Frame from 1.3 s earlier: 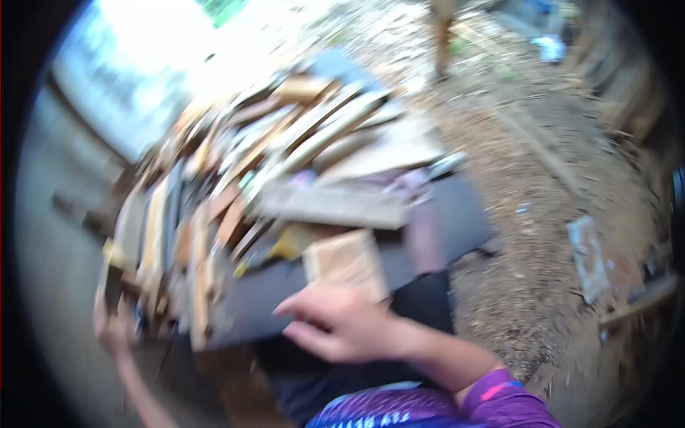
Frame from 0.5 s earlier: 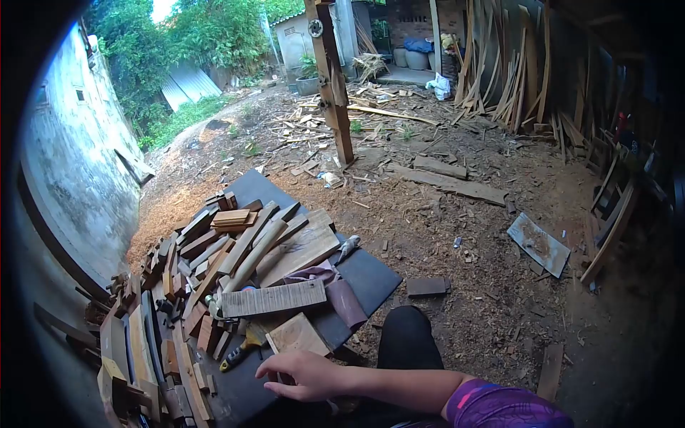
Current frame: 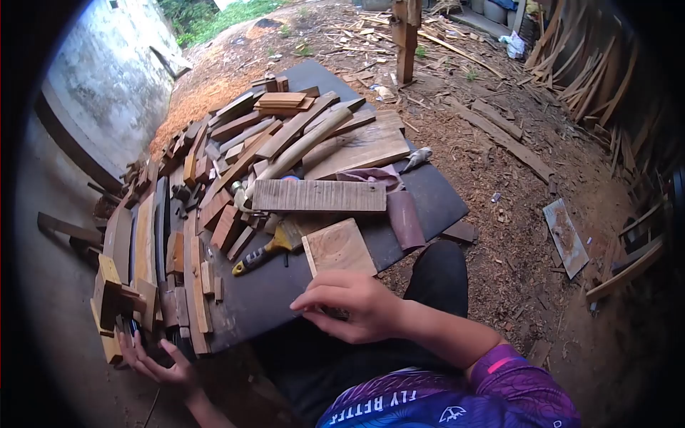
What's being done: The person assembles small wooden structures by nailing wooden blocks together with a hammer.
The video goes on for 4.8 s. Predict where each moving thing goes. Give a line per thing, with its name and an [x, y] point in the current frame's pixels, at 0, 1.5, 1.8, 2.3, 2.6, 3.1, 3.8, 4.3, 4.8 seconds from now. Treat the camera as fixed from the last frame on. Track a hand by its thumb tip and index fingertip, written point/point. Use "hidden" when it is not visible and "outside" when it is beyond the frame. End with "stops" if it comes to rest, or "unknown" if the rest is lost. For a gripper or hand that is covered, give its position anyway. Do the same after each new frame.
square wooden block: [338, 251] [333, 260] [339, 149] stops
left hand: [157, 343]/[133, 332] [261, 298]/[258, 290] [270, 297]/[261, 278] [278, 298]/[263, 279] [270, 288]/[260, 273] [271, 298]/[263, 313] [266, 298]/[261, 292] [265, 296]/[261, 288] [266, 293]/[265, 288]
right hand: [311, 317]/[300, 308] [345, 292]/[317, 249] [334, 167]/[334, 132] [369, 169]/[374, 143] [459, 185]/[456, 164] [419, 312]/[421, 307] [431, 307]/[442, 312] [429, 301]/[440, 307] [426, 300]/[436, 305]

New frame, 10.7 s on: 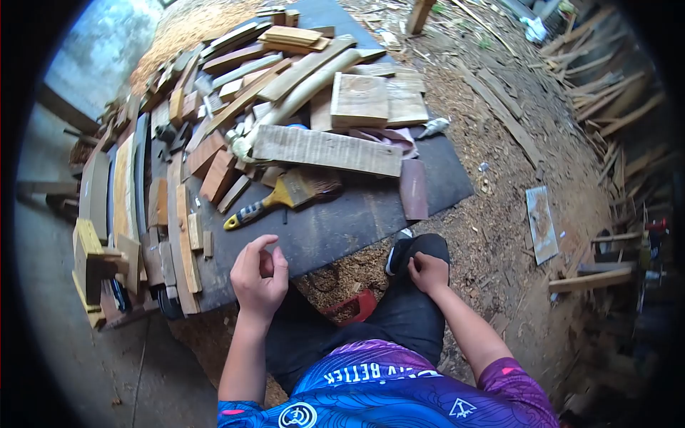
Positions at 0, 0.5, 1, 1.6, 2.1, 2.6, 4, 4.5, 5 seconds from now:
grey plank with saw marks: [327, 150] [334, 153] [394, 159] [426, 193] [411, 220] [397, 242] [363, 161] stops
flat brown wooden slat: [307, 67] [307, 67] [307, 67] [307, 67] [307, 67] [307, 67] [307, 67] [295, 55] [302, 74]
left hand: [279, 248]/[278, 236] [304, 172]/[308, 126] [395, 184]/[373, 146] [407, 228]/[396, 192] unknown

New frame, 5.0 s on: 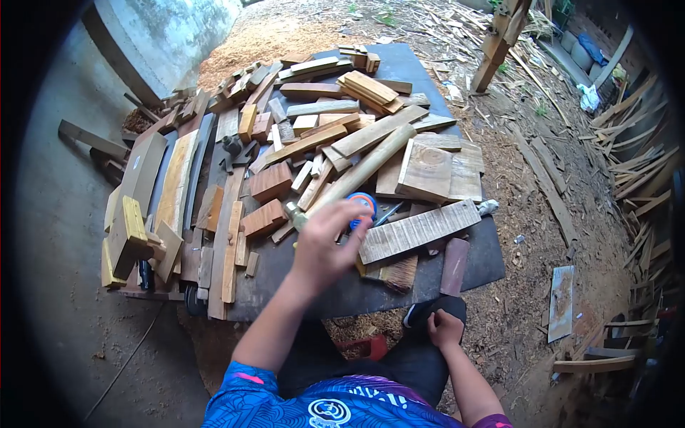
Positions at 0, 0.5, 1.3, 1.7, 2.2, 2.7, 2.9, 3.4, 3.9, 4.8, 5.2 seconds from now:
reddish wooden block: [263, 219] [262, 220] [268, 254] stops
left hand: [369, 223]/[368, 213] [269, 240]/[247, 217] [295, 304]/[285, 280] [257, 296]/[245, 283] [259, 298]/[248, 289] [266, 306]/[248, 289] [261, 307]/[243, 291] [263, 312]/[259, 300] [264, 306]/[264, 297] [263, 307]/[265, 296] [258, 303]/[259, 296]

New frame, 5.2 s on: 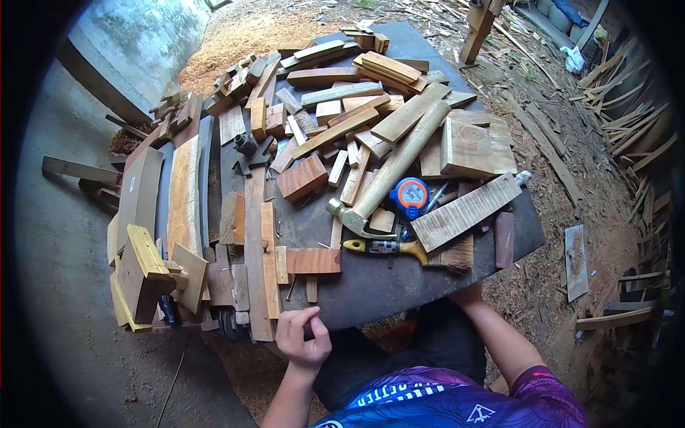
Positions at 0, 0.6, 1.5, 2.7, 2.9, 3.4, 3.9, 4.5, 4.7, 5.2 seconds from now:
flat brown wooden slat: [411, 112] [411, 112] [411, 112] [411, 112] [411, 112] [411, 112] [411, 112] [411, 112] [414, 110] [357, 163]
small pale wooden block: [329, 112] [321, 143] [306, 207] [312, 220] [311, 220] [312, 220] hidden hidden hidden [307, 220]
left hand: [314, 317]/[315, 308] [342, 110]/[316, 121] [314, 210]/[302, 186] [321, 234]/[309, 198] [318, 234]/[308, 196] [317, 235]/[307, 197] [376, 216]/[371, 179] [393, 167]/[396, 149] [395, 172]/[395, 151] [307, 208]/[305, 195]
right hand: [439, 276]/[452, 251] [444, 268]/[453, 248] [452, 270]/[457, 252] [451, 271]/[459, 252] [449, 269]/[462, 252] [451, 270]/[470, 270] [452, 270]/[469, 269] [451, 270]/[470, 260] stops

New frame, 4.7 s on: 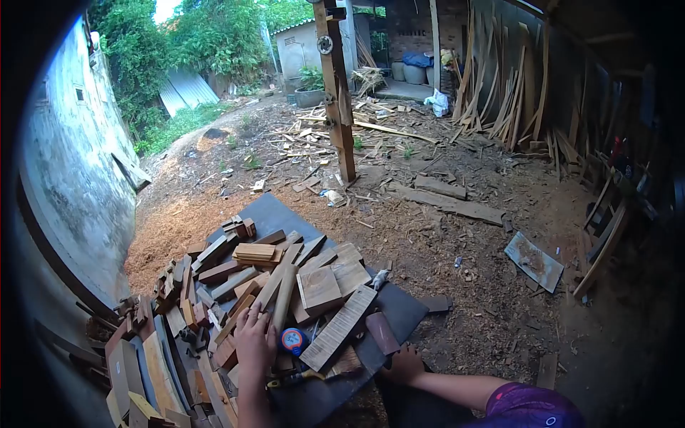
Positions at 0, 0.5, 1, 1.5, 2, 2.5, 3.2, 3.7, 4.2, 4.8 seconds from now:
flat brown wooden slat: [276, 278] [240, 335] outside outside [313, 410] outside hidden hidden hidden outside
left hand: [271, 329]/[266, 316] [216, 367]/[210, 361] outside outside outside outside outside [243, 421]/[239, 423] [259, 427]/[256, 426] outside
right hand: [380, 370]/[393, 351] [380, 367]/[397, 353] [382, 386]/[383, 367] [343, 422]/[334, 394] [344, 408]/[336, 380] outside outside [284, 404]/[265, 408] [309, 408]/[289, 414] outside

